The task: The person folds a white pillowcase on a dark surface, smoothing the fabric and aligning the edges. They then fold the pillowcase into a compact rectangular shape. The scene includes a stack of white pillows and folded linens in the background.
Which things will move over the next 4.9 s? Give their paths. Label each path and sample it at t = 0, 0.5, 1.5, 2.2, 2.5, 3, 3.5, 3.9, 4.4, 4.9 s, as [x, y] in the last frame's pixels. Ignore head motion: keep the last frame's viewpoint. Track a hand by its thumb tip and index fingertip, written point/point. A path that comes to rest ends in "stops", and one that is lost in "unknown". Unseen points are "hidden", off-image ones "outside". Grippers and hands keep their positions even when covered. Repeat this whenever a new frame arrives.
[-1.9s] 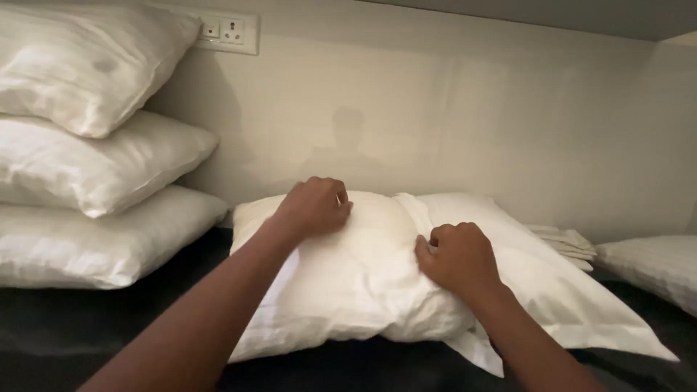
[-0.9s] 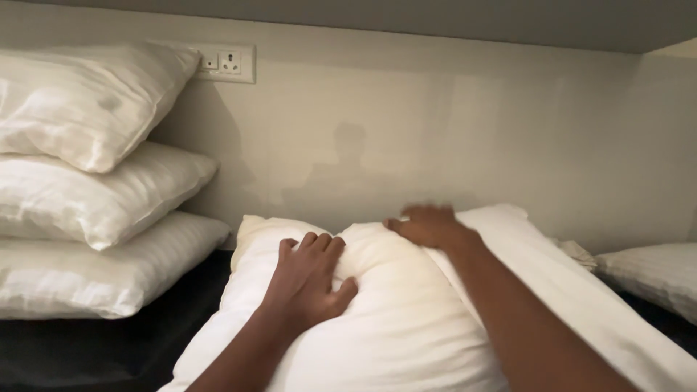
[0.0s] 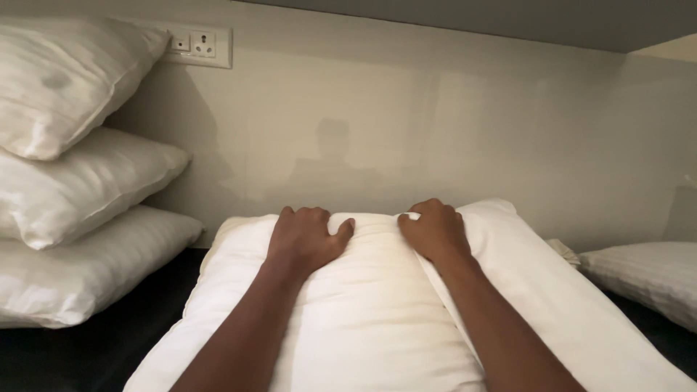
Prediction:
white striped pillow: [354, 310] [357, 314] [365, 317] [359, 317] [372, 288] [323, 256] [372, 246] [368, 242] [365, 241] [321, 260]
white pillowcase: [534, 299] [545, 301] [572, 309] [559, 318] [557, 303] [534, 292] [516, 278] [511, 267] [534, 249] [527, 268]
left hand: [350, 227]/[322, 241] [352, 227]/[328, 240] [352, 225]/[326, 219] [417, 310]/[376, 228] [392, 277]/[356, 238] [415, 281]/[377, 260] [344, 263]/[369, 225] [336, 247]/[359, 219] [341, 244]/[360, 224] [376, 293]/[388, 221]
right hand: [402, 218]/[410, 214] [439, 216]/[442, 213] [434, 260]/[442, 235] [434, 243]/[446, 249] [418, 335]/[423, 241] [415, 291]/[427, 235] [404, 292]/[425, 227] [444, 275]/[426, 216] [487, 280]/[482, 210] [448, 281]/[442, 217]

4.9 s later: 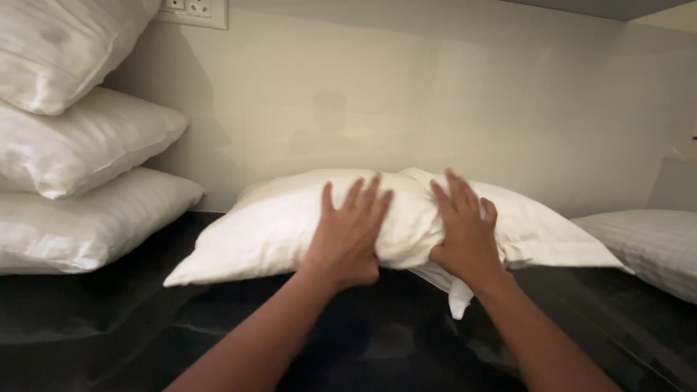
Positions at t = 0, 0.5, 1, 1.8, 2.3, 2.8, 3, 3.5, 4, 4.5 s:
white striped pillow: [314, 223] [306, 221] [310, 231] [317, 256] [341, 279] [343, 272] [337, 264] [336, 253] [337, 251] [349, 255]
white pillowcase: [512, 234] [502, 226] [540, 250] [566, 284] [535, 268] [531, 256] [522, 245] [514, 196] [519, 198] [513, 263]
left hand: [366, 255]/[380, 186] [357, 221]/[383, 193] [386, 267]/[387, 199] [439, 303]/[412, 290] [405, 218]/[394, 225] [359, 197]/[345, 203] [356, 194]/[336, 203] [349, 168]/[338, 179] [346, 169]/[337, 184] [351, 171]/[339, 188]
right hand: [437, 247]/[434, 185] [492, 244]/[489, 180] [469, 219]/[465, 186] [440, 208]/[463, 228] [422, 204]/[420, 200] [416, 201]/[418, 204] [413, 197]/[417, 193] [376, 168]/[372, 172] [423, 174]/[429, 171] [466, 184]/[445, 179]

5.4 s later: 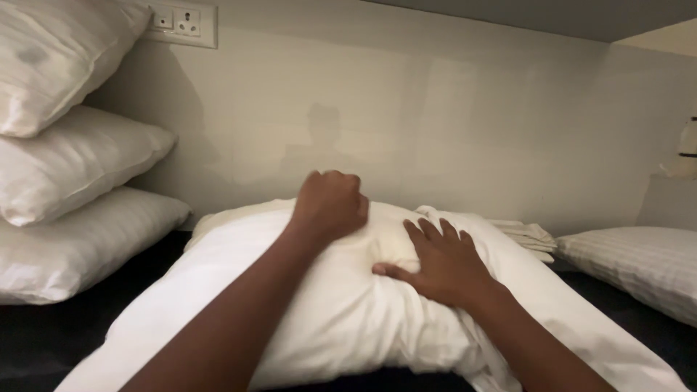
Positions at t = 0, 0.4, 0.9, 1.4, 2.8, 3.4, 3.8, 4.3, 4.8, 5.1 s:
white striped pillow: [321, 294] [293, 257] [290, 238] [298, 246] [296, 239] [293, 241] [293, 244] [281, 248] [273, 259] [287, 286]
white pillowcase: [539, 294] [508, 281] [505, 273] [505, 271] [467, 258] [449, 252] [449, 256] [445, 279] [470, 289] [485, 276]
left hand: [355, 200]/[345, 200] [387, 314]/[380, 226] [351, 255]/[354, 228] [402, 292]/[402, 226] [403, 274]/[408, 229] [389, 258]/[398, 244] [383, 261]/[391, 243] [363, 241]/[352, 234] [396, 236]/[380, 229] [448, 297]/[427, 287]
right hand: [378, 274]/[410, 224] [384, 248]/[404, 210] [393, 283]/[406, 217] [430, 275]/[418, 216] [436, 276]/[428, 210] [440, 272]/[470, 220] [440, 273]/[466, 220] [422, 257]/[427, 214] [439, 209]/[451, 219] [418, 203]/[427, 197]

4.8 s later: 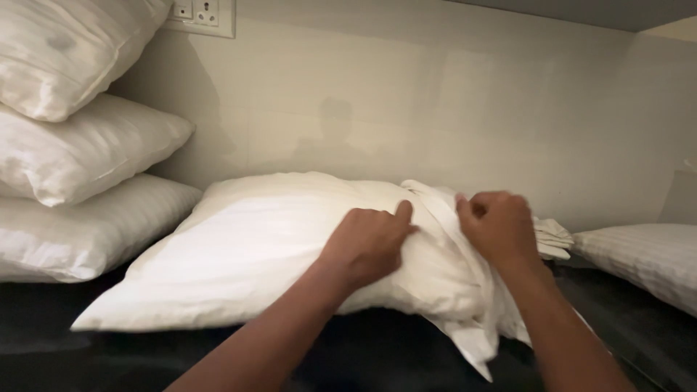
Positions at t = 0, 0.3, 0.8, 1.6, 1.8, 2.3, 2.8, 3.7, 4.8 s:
white striped pillow: [289, 248] [303, 274] [323, 272] [328, 268] [335, 269] [338, 266] [345, 270] [316, 277] [310, 246]
white pillowcase: [485, 283] [500, 271] [517, 265] [471, 244] [472, 246] [481, 255] [514, 280] [582, 315] [547, 281]
left hand: [412, 228]/[396, 221] [465, 289]/[444, 279] [395, 198]/[376, 211] [374, 190]/[349, 203] [374, 188]/[350, 203] [377, 189]/[352, 205] [382, 187]/[355, 202] [443, 242]/[410, 236] [420, 251]/[401, 218]
right hand: [454, 202]/[466, 213] [433, 197]/[442, 191] [416, 206]/[416, 198] [394, 178]/[417, 173] [397, 187]/[425, 183] [447, 187]/[455, 178] [446, 198]/[451, 184] [454, 228]/[460, 229] [460, 322]/[455, 224]

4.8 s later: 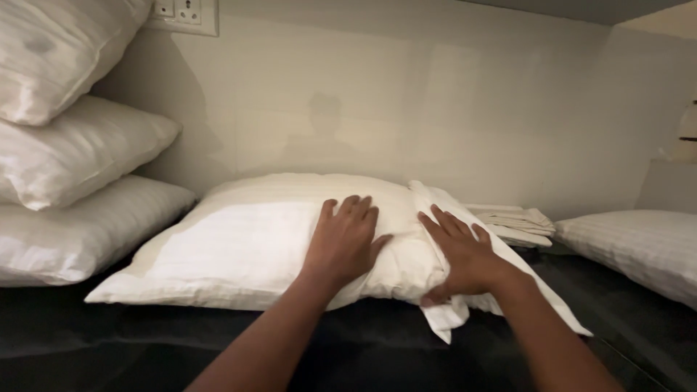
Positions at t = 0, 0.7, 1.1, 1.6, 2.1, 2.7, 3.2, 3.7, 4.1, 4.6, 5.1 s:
white striped pillow: [283, 242] [278, 234] [277, 230] [277, 231] [278, 232] [276, 233] [274, 233] [274, 233] [272, 235] [279, 266] [314, 272]
white pillowcase: [506, 267] [499, 261] [500, 260] [461, 277] [452, 280] [449, 270] [456, 271] [452, 278] [455, 283] [526, 285] [537, 282]
left hand: [388, 243]/[371, 212] [353, 248]/[373, 209] [349, 237]/[369, 205] [346, 231]/[359, 211] [393, 271]/[410, 215] [391, 250]/[400, 235] [383, 254]/[397, 234] [387, 278]/[372, 211] [371, 253]/[372, 247] [434, 313]/[414, 292] [390, 192]/[393, 177]
right hand: [427, 308]/[423, 216] [412, 260]/[412, 213] [419, 276]/[409, 202] [448, 268]/[432, 203] [440, 269]/[432, 201] [456, 258]/[441, 202] [460, 266]/[450, 211] [436, 237]/[432, 200] [435, 225]/[434, 202] [447, 213]/[450, 213] [440, 217]/[446, 196]

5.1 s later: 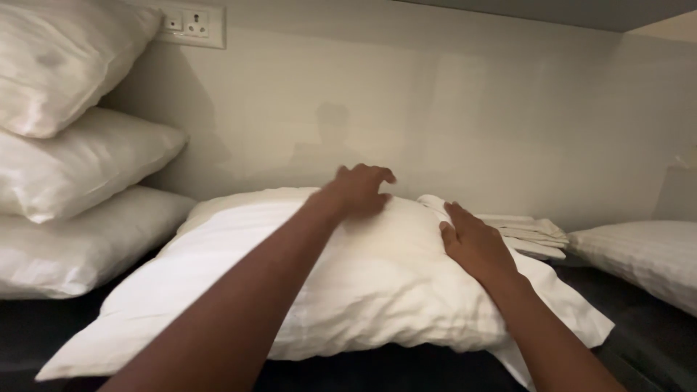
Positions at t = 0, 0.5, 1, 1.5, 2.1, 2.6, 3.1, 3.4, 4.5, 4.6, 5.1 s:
white striped pillow: [316, 281] [313, 287] [319, 306] [333, 304] [294, 303] [295, 302] [308, 300] [310, 300] [301, 273] [301, 267] [297, 259]
white pillowcase: [544, 294] [554, 298] [569, 293] [572, 310] [583, 307] [595, 308] [610, 308] [620, 313] [565, 304] [564, 300] [540, 287]
left hand: [392, 200]/[395, 185] [379, 216]/[362, 207] [385, 246]/[368, 217] [377, 208]/[366, 197] [374, 216]/[355, 219] [377, 212]/[356, 218] [378, 211]/[359, 218] [379, 208]/[358, 215] [427, 267]/[397, 217] [420, 260]/[393, 213] [406, 246]/[382, 207]
right hand: [444, 225]/[449, 204] [445, 231]/[449, 220] [412, 206]/[418, 201] [422, 222]/[420, 227] [412, 222]/[440, 223] [451, 235]/[469, 224] [443, 211]/[459, 225] [436, 243]/[454, 217] [423, 222]/[450, 219] [428, 224]/[450, 219] [430, 241]/[454, 221]

